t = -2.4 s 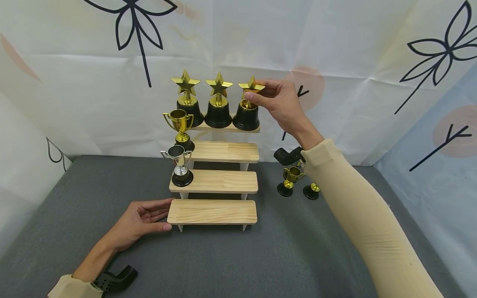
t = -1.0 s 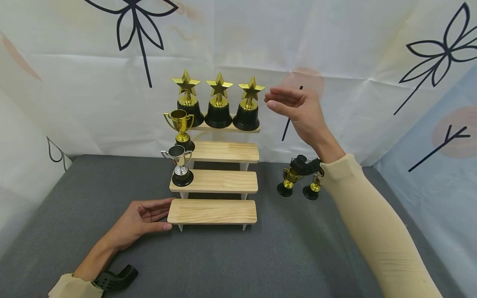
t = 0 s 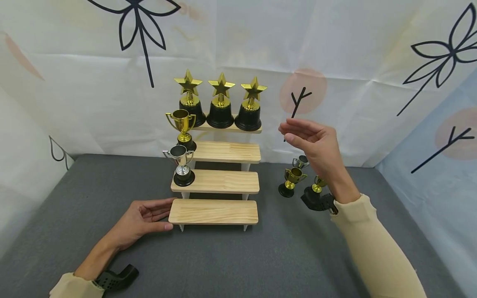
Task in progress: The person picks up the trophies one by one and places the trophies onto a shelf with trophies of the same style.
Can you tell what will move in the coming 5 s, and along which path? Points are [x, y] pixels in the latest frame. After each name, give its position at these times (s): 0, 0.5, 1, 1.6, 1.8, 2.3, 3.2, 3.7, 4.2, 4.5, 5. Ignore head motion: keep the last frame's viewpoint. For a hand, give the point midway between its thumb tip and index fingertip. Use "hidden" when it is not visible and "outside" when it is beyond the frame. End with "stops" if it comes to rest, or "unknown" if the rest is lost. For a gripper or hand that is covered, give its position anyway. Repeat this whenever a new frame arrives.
right hand: [286, 129] [286, 145] [293, 161] [303, 172] [307, 172] [322, 167] [327, 174] [321, 178] [321, 178] [325, 176] [329, 173]

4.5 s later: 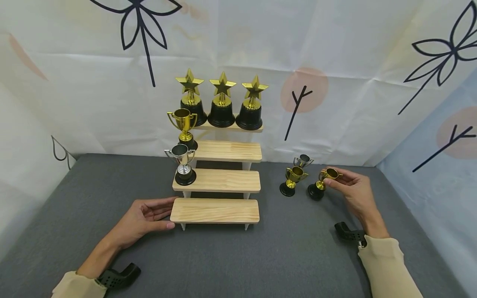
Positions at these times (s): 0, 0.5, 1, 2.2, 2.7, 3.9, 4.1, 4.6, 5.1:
small gold cup trophy: [323, 183] [326, 180] [326, 179] [293, 189] [294, 187] [273, 163] [267, 160] [252, 151] [240, 141]
right hand: [326, 175] [330, 172] [330, 171] [294, 183] [295, 181] [273, 155] [266, 152] [249, 143] [236, 132]

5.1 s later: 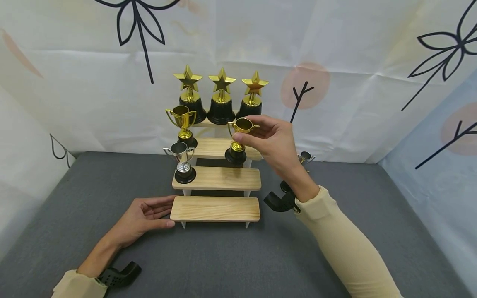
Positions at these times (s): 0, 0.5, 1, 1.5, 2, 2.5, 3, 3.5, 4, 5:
small gold cup trophy: [239, 140] [228, 135] [223, 136] [221, 135] [220, 133] stops
right hand: [236, 130] [225, 122] [219, 124] [217, 122] [215, 120] [215, 119] [215, 119] [215, 117] [220, 113] [247, 121]

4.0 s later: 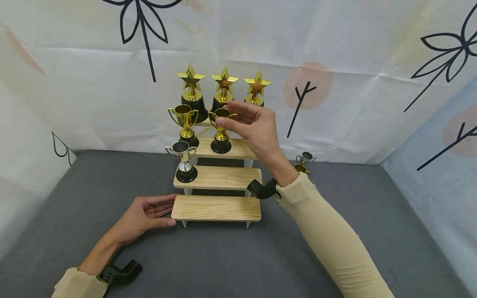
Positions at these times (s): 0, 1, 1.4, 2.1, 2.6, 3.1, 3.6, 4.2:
right hand: [222, 112] [250, 121] [258, 129] [273, 152] [284, 162] [292, 160] [305, 157] [299, 164]

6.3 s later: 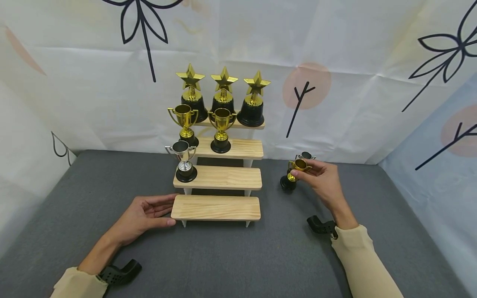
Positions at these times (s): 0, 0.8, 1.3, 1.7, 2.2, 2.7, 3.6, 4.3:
small gold cup trophy: [294, 175] [295, 171] [295, 172] [294, 172] [292, 171] [285, 162] [267, 150] [257, 144]
right hand: [295, 167] [296, 164] [296, 165] [296, 165] [294, 165] [287, 154] [267, 141] [255, 135]

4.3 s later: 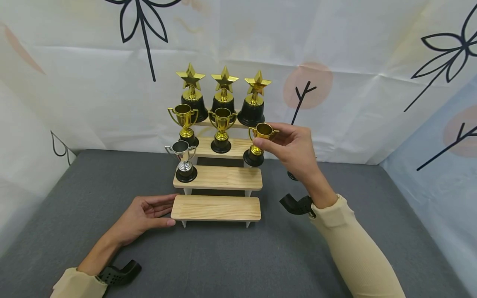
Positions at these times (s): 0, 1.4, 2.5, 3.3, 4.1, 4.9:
small gold cup trophy: [258, 145] [255, 136] stops
right hand: [256, 135] [250, 127] [249, 130] [249, 130] [250, 132] [263, 131]

